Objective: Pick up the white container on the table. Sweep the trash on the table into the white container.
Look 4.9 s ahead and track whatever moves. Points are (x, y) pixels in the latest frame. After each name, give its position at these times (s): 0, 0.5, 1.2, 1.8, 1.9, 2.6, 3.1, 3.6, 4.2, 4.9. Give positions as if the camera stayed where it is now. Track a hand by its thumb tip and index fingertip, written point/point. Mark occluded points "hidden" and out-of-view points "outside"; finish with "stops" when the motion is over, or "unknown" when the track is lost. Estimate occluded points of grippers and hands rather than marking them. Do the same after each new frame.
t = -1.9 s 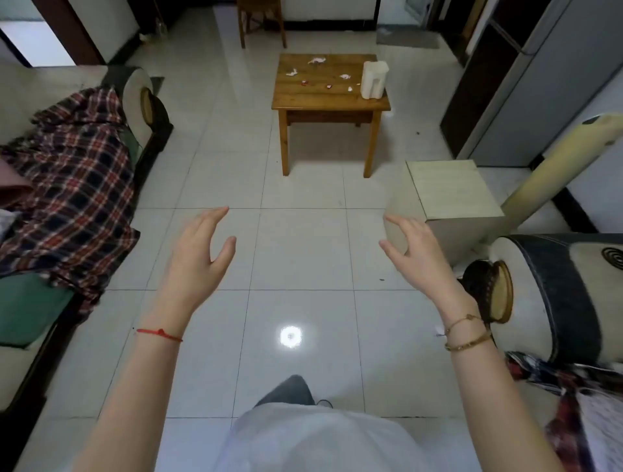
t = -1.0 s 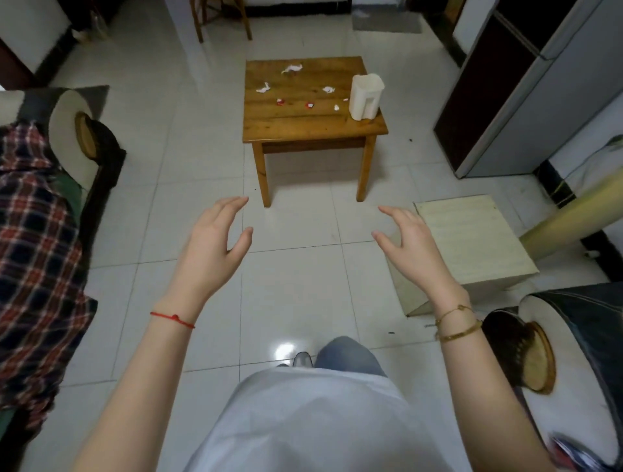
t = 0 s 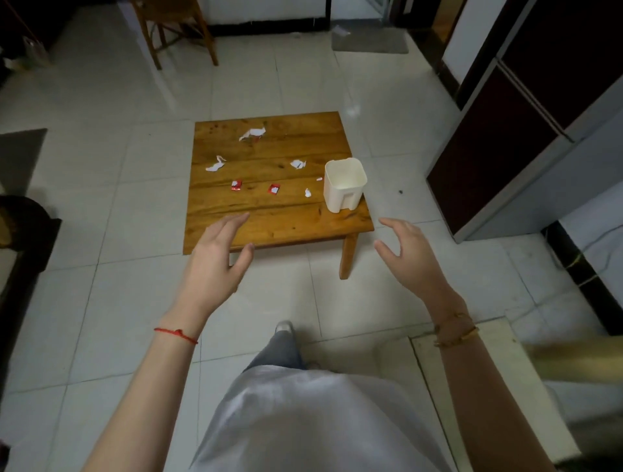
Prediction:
white plastic container: (345, 184) (345, 184) (345, 184) (339, 177) (336, 173) (273, 183) (180, 213) (138, 203) (140, 158) (155, 168)
left hand: (252, 243)/(246, 214) (279, 148)/(276, 133) (328, 158)/(321, 164) (325, 168)/(324, 167) (322, 163)/(319, 163) (253, 178)/(247, 177) (140, 212)/(141, 205) (88, 190)/(94, 188) (102, 133)/(111, 131) (134, 141)/(145, 141)
right hand: (377, 240)/(381, 220) (364, 162)/(367, 156) (362, 167)/(368, 166) (361, 167)/(359, 167) (358, 162)/(357, 162) (310, 161)/(308, 155) (215, 185)/(218, 178) (169, 180)/(177, 174) (175, 145)/(188, 144) (195, 159)/(209, 159)

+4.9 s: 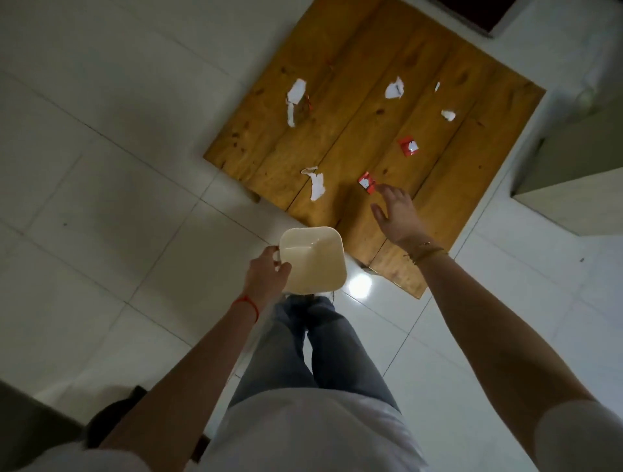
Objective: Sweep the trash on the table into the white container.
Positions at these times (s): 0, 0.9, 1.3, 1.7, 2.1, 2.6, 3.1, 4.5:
white plastic container: (312, 260) (316, 265) (310, 263) (311, 260) (311, 260) (302, 257) (297, 252) (164, 124)
red square candy wrapper: (367, 182) (351, 196) (310, 265) (304, 270) (304, 269) (303, 269) (296, 263) (178, 156)
torn white tissue with thin tail: (315, 184) (315, 184) (315, 184) (315, 184) (314, 206) (302, 237) (298, 229) (171, 138)
left hand: (288, 263)/(279, 247) (298, 259)/(298, 245) (294, 259)/(293, 246) (292, 252)/(293, 240) (292, 251)/(293, 241) (287, 252)/(289, 244) (281, 246)/(281, 237) (125, 121)/(134, 111)
right hand: (374, 204)/(378, 186) (346, 214)/(349, 198) (322, 263)/(316, 251) (317, 203)/(320, 182) (319, 232)/(316, 214) (308, 258)/(310, 247) (299, 242)/(296, 236) (231, 122)/(235, 105)

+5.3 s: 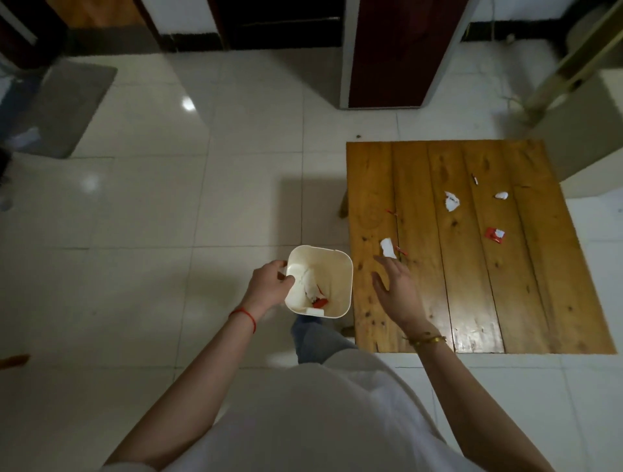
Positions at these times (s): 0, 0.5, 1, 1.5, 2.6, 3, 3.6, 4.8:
white plastic container: (319, 281) (335, 228) (319, 230) (323, 244) (327, 252) (327, 241) (331, 233) (318, 159)
red square candy wrapper: (319, 302) (330, 241) (305, 233) (314, 246) hidden hidden hidden hidden
torn white tissue with thin tail: (311, 286) (328, 226) (312, 225) (319, 240) hidden hidden hidden hidden
long white tissue piece: (387, 248) (387, 248) (387, 248) (385, 254) (315, 256) hidden hidden hidden
thin red wrapper strip: (402, 253) (402, 253) (402, 253) (402, 253) (394, 249) (347, 239) (324, 228) (306, 161)
thin red wrapper strip: (394, 214) (394, 214) (394, 214) (394, 214) (394, 214) (394, 214) (390, 218) (321, 175)
left hand: (289, 276)/(288, 263) (314, 212)/(321, 207) (314, 210)/(323, 208) (319, 226)/(329, 225) (325, 235)/(332, 232) (326, 228)/(332, 226) (329, 217)/(333, 215) (306, 137)/(316, 137)
right hand: (374, 274)/(375, 258) (398, 245)/(405, 232) (375, 259)/(388, 258) (376, 253)/(392, 251) (380, 246)/(398, 246) (327, 244)/(342, 235) (370, 215)/(387, 211) (341, 180)/(358, 177)

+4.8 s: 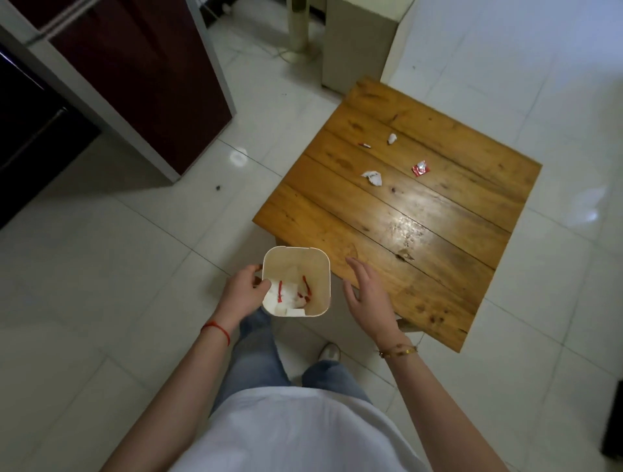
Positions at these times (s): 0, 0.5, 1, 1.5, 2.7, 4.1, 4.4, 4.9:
white plastic container: (297, 281) (206, 178) (181, 110) (239, 43) (288, 74) (303, 120) (306, 118) (310, 111)
crumpled white tissue: (372, 178) (372, 178) (372, 178) (372, 178) (372, 178) (300, 128) (302, 126) (305, 118)
thin red wrapper strip: (280, 291) (181, 178) (157, 105) (220, 27) (286, 56) (307, 109) (310, 106) (313, 98)
thin red wrapper strip: (307, 285) (215, 181) (189, 115) (241, 49) (284, 78) (303, 125) (306, 123) (310, 114)
red and white wrapper strip: (365, 145) (365, 145) (365, 145) (365, 145) (365, 145) (365, 145) (354, 135) (317, 112)
left hand: (267, 280)/(266, 264) (172, 164)/(179, 152) (151, 89)/(162, 83) (225, 14)/(238, 16) (295, 59)/(304, 67) (310, 106)/(316, 112) (312, 103)/(318, 109) (316, 96)/(322, 102)
right hand: (344, 278)/(347, 258) (260, 182)/(269, 166) (233, 113)/(245, 102) (276, 64)/(293, 60) (323, 110)/(339, 120) (335, 125)/(351, 132) (335, 123)/(352, 129) (343, 111)/(359, 117)

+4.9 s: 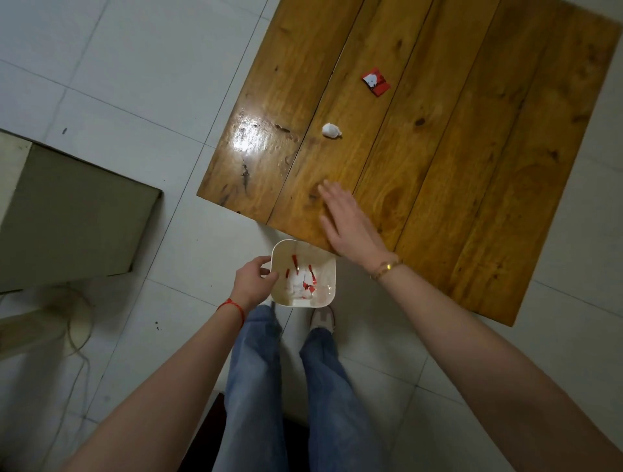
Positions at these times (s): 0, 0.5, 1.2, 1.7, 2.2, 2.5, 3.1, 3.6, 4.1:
white plastic container: (304, 274) (284, 263) (261, 261) (214, 284) (130, 220) (59, 100) outside outside outside
crumpled white tissue: (300, 281) (280, 265) hidden hidden hidden hidden hidden hidden hidden
small white paper wad: (331, 130) (323, 133) (266, 263) hidden hidden hidden hidden hidden hidden
thin red wrapper strip: (287, 273) (268, 255) (231, 266) (191, 279) (92, 219) (13, 83) outside outside outside
thin red wrapper strip: (311, 273) (292, 258) (261, 271) (229, 284) (149, 224) (77, 104) outside outside outside
red and white wrapper strip: (295, 263) (278, 248) (260, 250) (208, 269) (123, 205) (59, 83) outside outside outside
left hand: (278, 269)/(270, 257) (262, 254)/(256, 243) (242, 255)/(237, 245) (177, 276)/(173, 257) (47, 209)/(66, 180) outside/(1, 40) outside outside outside
right hand: (321, 214)/(322, 185) (316, 151)/(320, 131) (263, 272)/(267, 245) (255, 286)/(272, 246) (211, 228)/(232, 172) (154, 98)/(190, 57) outside outside outside

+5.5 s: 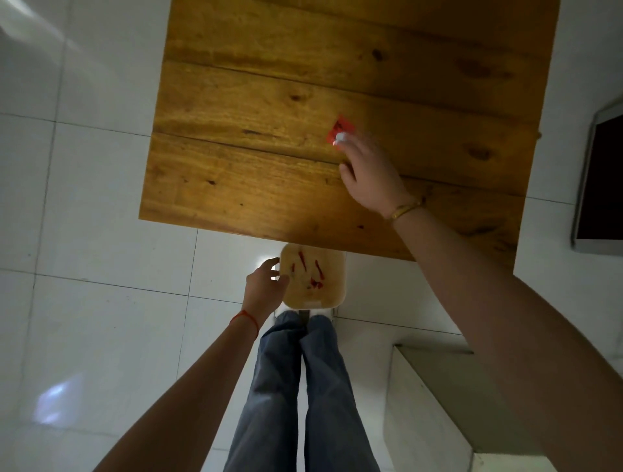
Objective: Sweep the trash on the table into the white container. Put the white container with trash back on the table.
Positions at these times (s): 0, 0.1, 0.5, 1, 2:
white plastic container: (312, 277) (315, 277) (317, 299) (331, 329) (370, 53)
red square candy wrapper: (341, 132) (333, 169) (325, 287) (337, 307) (378, 50)
thin red wrapper strip: (293, 268) (296, 268) (299, 294) (310, 321) (346, 50)
thin red wrapper strip: (319, 270) (322, 270) (329, 300) hidden hidden
left hand: (285, 272)/(279, 258) (289, 273)/(281, 259) (289, 297)/(281, 280) (288, 330)/(278, 300) (313, 47)/(316, 49)
right hand: (343, 163)/(339, 141) (341, 196)/(331, 177) (344, 292)/(341, 270) (375, 323)/(365, 308) (435, 40)/(424, 43)

